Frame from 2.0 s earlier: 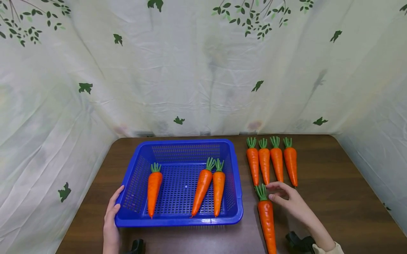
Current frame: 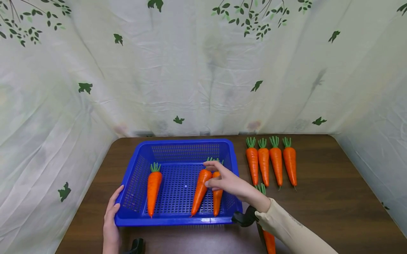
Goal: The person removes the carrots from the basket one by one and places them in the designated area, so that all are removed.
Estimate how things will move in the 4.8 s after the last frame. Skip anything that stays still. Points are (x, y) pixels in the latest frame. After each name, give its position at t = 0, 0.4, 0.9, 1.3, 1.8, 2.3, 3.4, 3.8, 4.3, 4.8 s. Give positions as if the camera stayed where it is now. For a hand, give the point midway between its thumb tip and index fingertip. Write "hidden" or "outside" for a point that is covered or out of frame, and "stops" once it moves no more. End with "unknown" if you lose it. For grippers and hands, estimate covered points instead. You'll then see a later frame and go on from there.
orange toy carrot with green top: (202, 186) (202, 186) (202, 186) (201, 186) (200, 186) (196, 186) (194, 184) (193, 181) (199, 177) (206, 176)
right hand: (198, 173) (196, 170) (195, 171) (194, 172) (191, 174) (189, 175) (187, 172) (188, 168) (192, 162) (198, 162)

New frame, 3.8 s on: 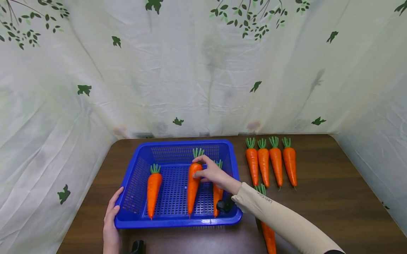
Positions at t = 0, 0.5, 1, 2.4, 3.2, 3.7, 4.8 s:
orange toy carrot with green top: (193, 182) (199, 178) (206, 177) (228, 182) (244, 188) (254, 191) (268, 202)
right hand: (187, 169) (192, 163) (197, 163) (220, 164) (235, 169) (245, 172) (258, 182)

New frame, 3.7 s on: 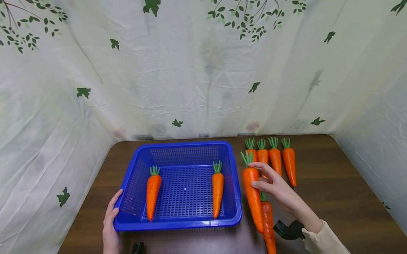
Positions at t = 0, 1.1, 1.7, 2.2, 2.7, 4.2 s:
orange toy carrot with green top: (253, 192) (267, 202) (277, 209) (283, 215) (283, 220) (283, 226)
right hand: (244, 173) (257, 183) (269, 189) (274, 195) (274, 202) (272, 211)

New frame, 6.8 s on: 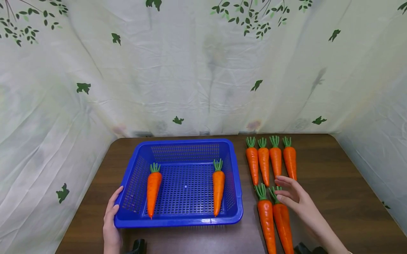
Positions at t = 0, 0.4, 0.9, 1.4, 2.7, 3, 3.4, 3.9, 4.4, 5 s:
right hand: (270, 185) (258, 180) (243, 177) (232, 176) (210, 176) (207, 176) (202, 177) (203, 174) (199, 176) (195, 179)

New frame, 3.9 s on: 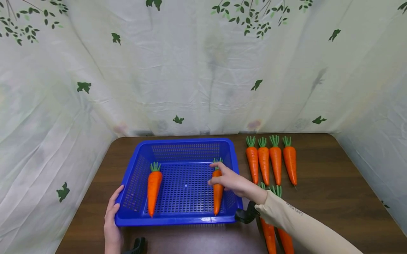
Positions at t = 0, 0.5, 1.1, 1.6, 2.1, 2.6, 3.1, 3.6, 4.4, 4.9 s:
light orange toy carrot with green top: (218, 187) (212, 187) (211, 187) (208, 188) (206, 188) (203, 181) (204, 177) (208, 175) (219, 177) (229, 177)
right hand: (203, 173) (199, 176) (195, 178) (192, 182) (193, 184) (191, 175) (191, 169) (196, 166) (206, 166) (217, 164)

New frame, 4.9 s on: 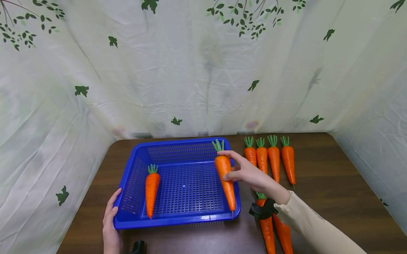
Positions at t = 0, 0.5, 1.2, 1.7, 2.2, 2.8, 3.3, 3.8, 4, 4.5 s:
light orange toy carrot with green top: (226, 178) (237, 178) (246, 181) (253, 185) (258, 191) (264, 196) (278, 200) (283, 202) (286, 203) (294, 205)
right hand: (215, 165) (226, 165) (234, 168) (242, 172) (247, 176) (254, 182) (268, 185) (273, 186) (276, 186) (285, 188)

